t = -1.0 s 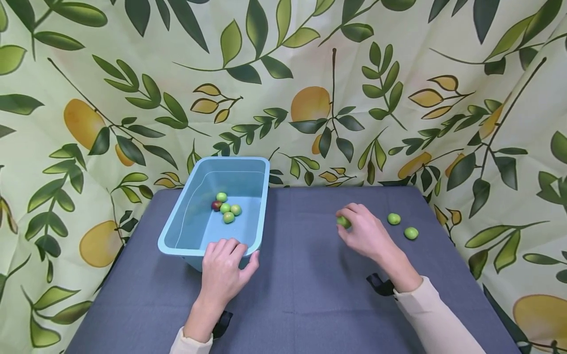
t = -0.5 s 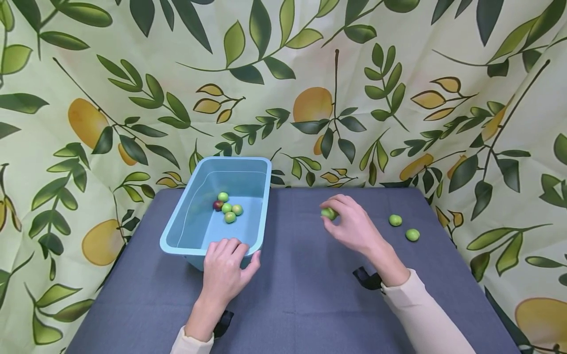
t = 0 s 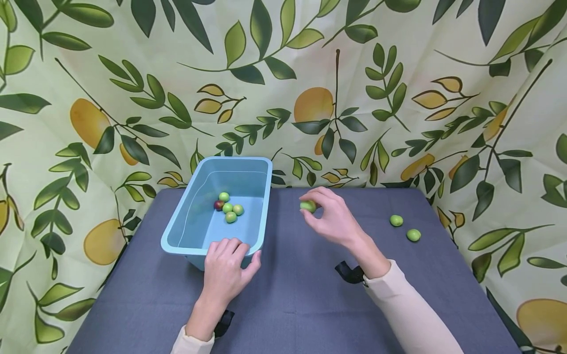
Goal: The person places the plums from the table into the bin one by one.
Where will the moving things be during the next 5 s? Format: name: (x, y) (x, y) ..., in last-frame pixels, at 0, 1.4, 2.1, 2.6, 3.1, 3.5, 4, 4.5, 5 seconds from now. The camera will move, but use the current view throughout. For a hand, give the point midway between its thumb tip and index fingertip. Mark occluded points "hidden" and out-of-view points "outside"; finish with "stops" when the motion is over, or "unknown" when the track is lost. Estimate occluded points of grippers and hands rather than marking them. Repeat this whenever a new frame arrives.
green plum: (307, 206) (255, 206) (253, 206) (248, 245) (248, 245) (248, 245) (248, 245) hidden hidden
right hand: (305, 208) (252, 207) (249, 206) (262, 208) (292, 210) (310, 214) (335, 216) (358, 217) (382, 216)

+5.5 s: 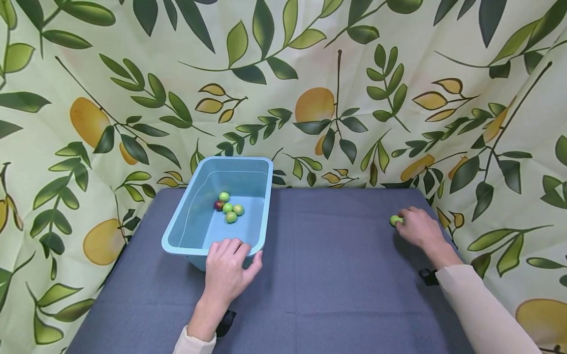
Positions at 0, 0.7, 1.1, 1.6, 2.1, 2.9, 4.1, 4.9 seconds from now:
green plum: hidden hidden (410, 234) (406, 233) (394, 229) (364, 231) (321, 238) (300, 221)
right hand: (403, 221) (412, 230) (411, 238) (406, 235) (393, 229) (364, 233) (317, 241) (294, 224)

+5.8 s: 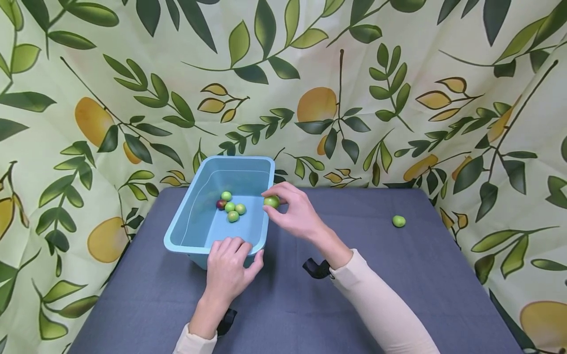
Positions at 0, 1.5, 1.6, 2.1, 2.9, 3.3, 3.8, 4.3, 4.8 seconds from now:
right hand: (265, 204) (274, 208) (278, 208) (296, 210) (334, 216) (353, 214) (378, 213) (396, 214) (400, 221)

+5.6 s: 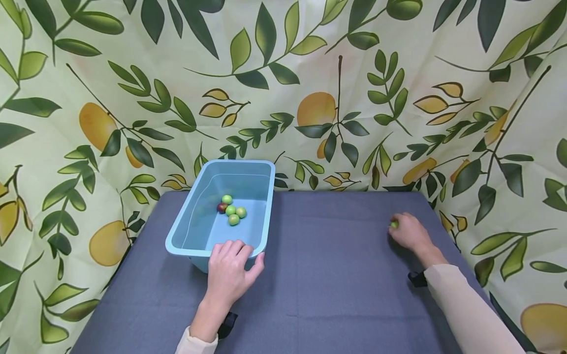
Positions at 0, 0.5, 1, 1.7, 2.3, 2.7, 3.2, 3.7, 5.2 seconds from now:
green plum: (394, 224) (388, 223) (378, 222) (363, 217) (342, 206) (325, 203) (306, 197) (283, 195) (255, 232)
right hand: (396, 225) (387, 222) (378, 220) (362, 216) (340, 205) (323, 203) (303, 197) (280, 196) (249, 212)

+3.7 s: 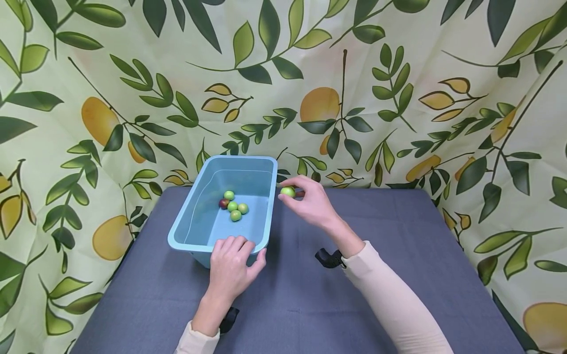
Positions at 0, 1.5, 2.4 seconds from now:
green plum: (287, 193) (258, 230) (258, 230)
right hand: (282, 192) (252, 209) (295, 216)

